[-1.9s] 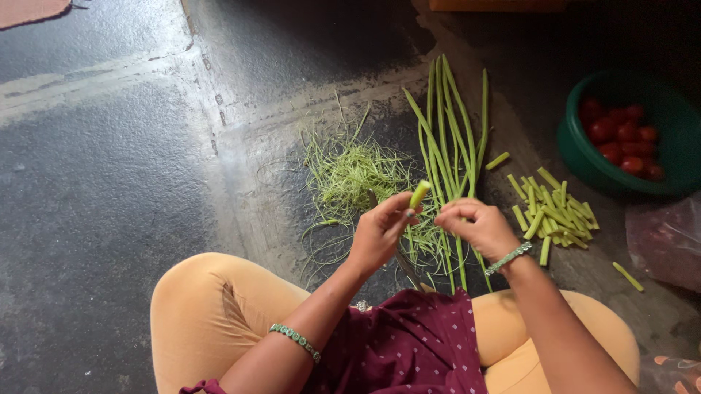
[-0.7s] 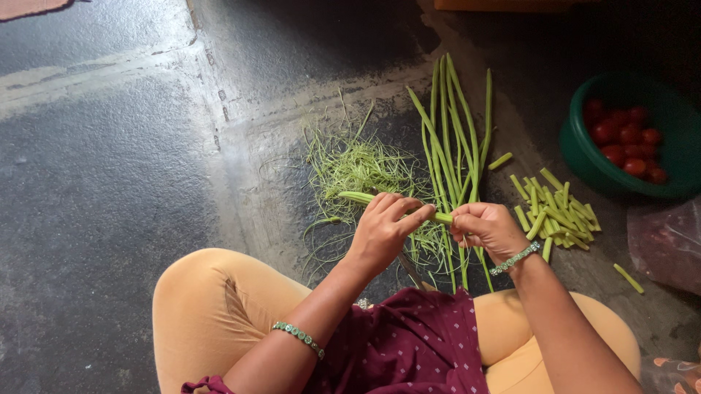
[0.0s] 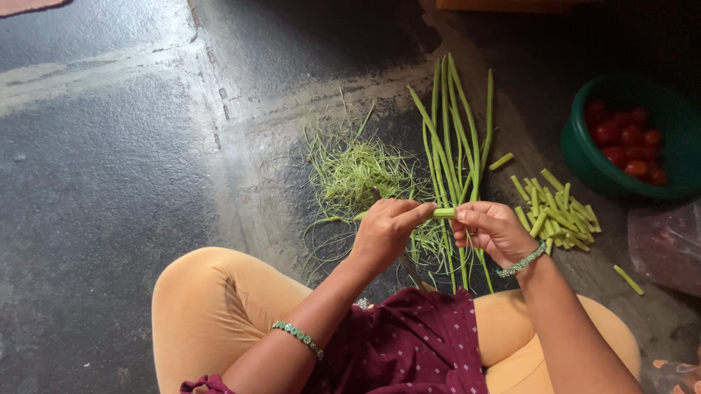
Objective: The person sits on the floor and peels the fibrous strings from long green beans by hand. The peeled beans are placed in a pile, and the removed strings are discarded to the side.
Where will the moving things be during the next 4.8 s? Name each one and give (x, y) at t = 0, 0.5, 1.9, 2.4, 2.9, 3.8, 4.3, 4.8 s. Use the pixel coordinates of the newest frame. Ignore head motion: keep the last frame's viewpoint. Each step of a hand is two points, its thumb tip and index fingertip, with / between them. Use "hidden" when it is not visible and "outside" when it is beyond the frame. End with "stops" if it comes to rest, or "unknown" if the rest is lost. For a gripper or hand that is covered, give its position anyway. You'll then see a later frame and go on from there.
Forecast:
long green bean pod: (407, 214) (424, 224) (395, 213) (420, 224) (405, 225) stops
left hand: (418, 218)/(432, 204) (429, 230)/(437, 210) (422, 216)/(418, 209) (431, 234)/(425, 217) (420, 213)/(416, 202) (411, 207)/(419, 207) (408, 215)/(416, 203) (406, 215)/(412, 197)
right hand: (464, 213)/(454, 216) (459, 217)/(451, 220) (456, 216)/(451, 221) (458, 211)/(456, 223) (444, 221)/(444, 228) (494, 191)/(484, 204) (641, 206)/(629, 213) (603, 191)/(601, 182)

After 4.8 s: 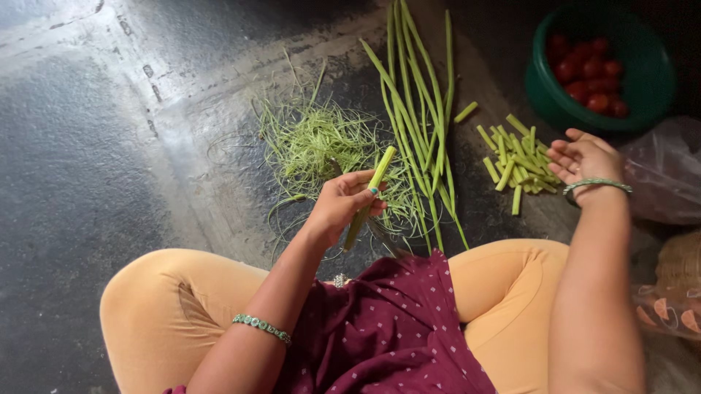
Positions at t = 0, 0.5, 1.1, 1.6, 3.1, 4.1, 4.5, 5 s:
long green bean pod: (369, 197) (398, 227) (395, 206) (386, 196) (383, 185) (372, 187) (352, 191) (347, 191)
short green bean piece: (466, 112) (466, 112) (466, 112) (479, 128) (405, 168) (389, 182) (367, 188) (387, 187)
left hand: (374, 187)/(380, 168) (402, 241)/(419, 218) (393, 211)/(399, 195) (386, 201)/(391, 184) (388, 190)/(391, 171) (376, 195)/(378, 178) (356, 199)/(352, 191) (353, 197)/(345, 193)
right hand: (572, 144)/(570, 135) (550, 156)/(539, 154) (484, 162)/(465, 127) (464, 150)/(467, 146) (420, 174)/(428, 151) (403, 185)/(411, 151) (379, 189)/(381, 159) (392, 184)/(391, 168)

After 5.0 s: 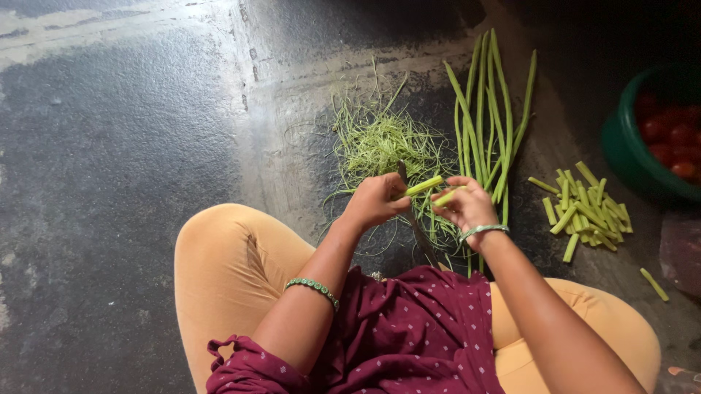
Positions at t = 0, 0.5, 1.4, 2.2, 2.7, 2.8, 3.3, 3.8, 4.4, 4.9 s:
long green bean pod: (401, 195) (403, 193) (396, 186) (395, 190) (401, 202) (403, 203) (406, 192) (409, 200) (409, 187) (405, 181)
short green bean piece: (448, 196) (440, 191) hidden hidden hidden hidden (472, 226) (441, 245) stops
left hand: (407, 201)/(399, 196) (411, 200)/(405, 192) (406, 189)/(400, 183) (403, 195)/(397, 187) (408, 205)/(402, 206) (410, 208)/(404, 212) (414, 197)/(409, 186) (416, 208)/(410, 202) (426, 192)/(419, 180) (425, 185)/(415, 173)
right hand: (446, 195)/(446, 180) (422, 195)/(422, 178) (413, 187)/(414, 174) (411, 191)/(412, 181) (414, 202)/(414, 194) (414, 205)/(415, 195) (458, 217)/(449, 203) (475, 184)/(472, 173) (446, 191)/(452, 169) (443, 184)/(453, 164)

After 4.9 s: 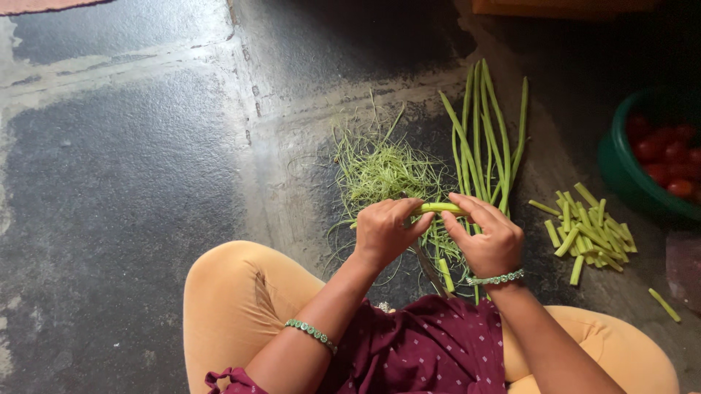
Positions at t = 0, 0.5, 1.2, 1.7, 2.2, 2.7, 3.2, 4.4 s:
long green bean pod: (410, 211) (396, 207) (403, 209) (406, 209) (405, 209) (404, 211) (404, 211) (387, 264)
short green bean piece: hidden (436, 207) (433, 220) (433, 218) (436, 212) (440, 209) (447, 203) (570, 178)
left hand: (430, 214)/(419, 202) (420, 198)/(409, 189) (425, 206)/(418, 194) (428, 204)/(419, 195) (428, 202)/(417, 193) (427, 203)/(417, 194) (429, 204)/(417, 195) (407, 251)/(398, 243)
right hand: (447, 213)/(456, 193) (442, 220)/(445, 197) (424, 246)/(447, 182) (422, 242)/(453, 181) (425, 234)/(462, 184) (434, 236)/(451, 185) (440, 226)/(453, 184) (615, 194)/(569, 173)

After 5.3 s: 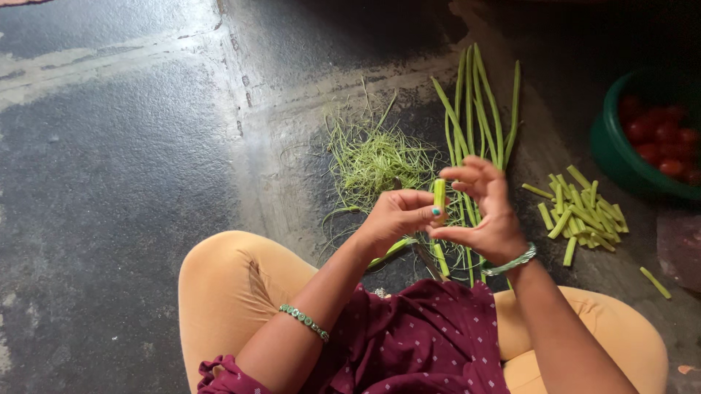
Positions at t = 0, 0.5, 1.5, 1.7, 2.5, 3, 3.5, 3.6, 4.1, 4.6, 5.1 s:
short green bean piece: (439, 201) (434, 200) (424, 190) (428, 197) (431, 198) (435, 203) (434, 199) (433, 198) (435, 201) (433, 200) (422, 193)
left hand: (435, 210)/(442, 202) (426, 198)/(428, 184) (418, 192)/(420, 163) (422, 197)/(428, 167) (427, 204)/(431, 169) (431, 208)/(436, 175) (431, 207)/(433, 176) (433, 209)/(433, 177) (436, 211)/(437, 182) (435, 209)/(434, 182) (417, 187)/(422, 174)
right hand: (436, 231)/(467, 165) (436, 208)/(439, 184) (442, 206)/(464, 182) (453, 197)/(485, 181) (447, 203)/(449, 190) (453, 189)/(452, 191) (455, 190)/(449, 189) (445, 198)/(447, 196) (457, 191)/(465, 177) (451, 195)/(474, 185) (478, 187)/(480, 180)

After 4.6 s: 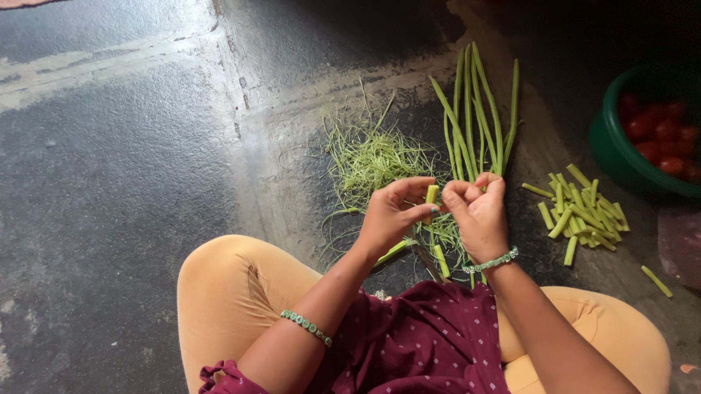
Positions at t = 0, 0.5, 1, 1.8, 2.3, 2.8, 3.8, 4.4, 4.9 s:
left hand: (433, 207)/(432, 179) (415, 185)/(420, 171) (417, 186)/(416, 181) (420, 187)/(415, 181) (432, 199)/(431, 172) (437, 205)/(442, 180) (428, 196)/(437, 185) (425, 196)/(425, 184) (432, 202)/(424, 194)
right hand: (449, 193)/(472, 182) (477, 185)/(479, 177) (439, 212)/(439, 204) (441, 215)/(438, 202) (447, 206)/(451, 208) (470, 191)/(473, 192) (507, 170)/(510, 171) (451, 212)/(450, 201) (448, 212)/(452, 209)

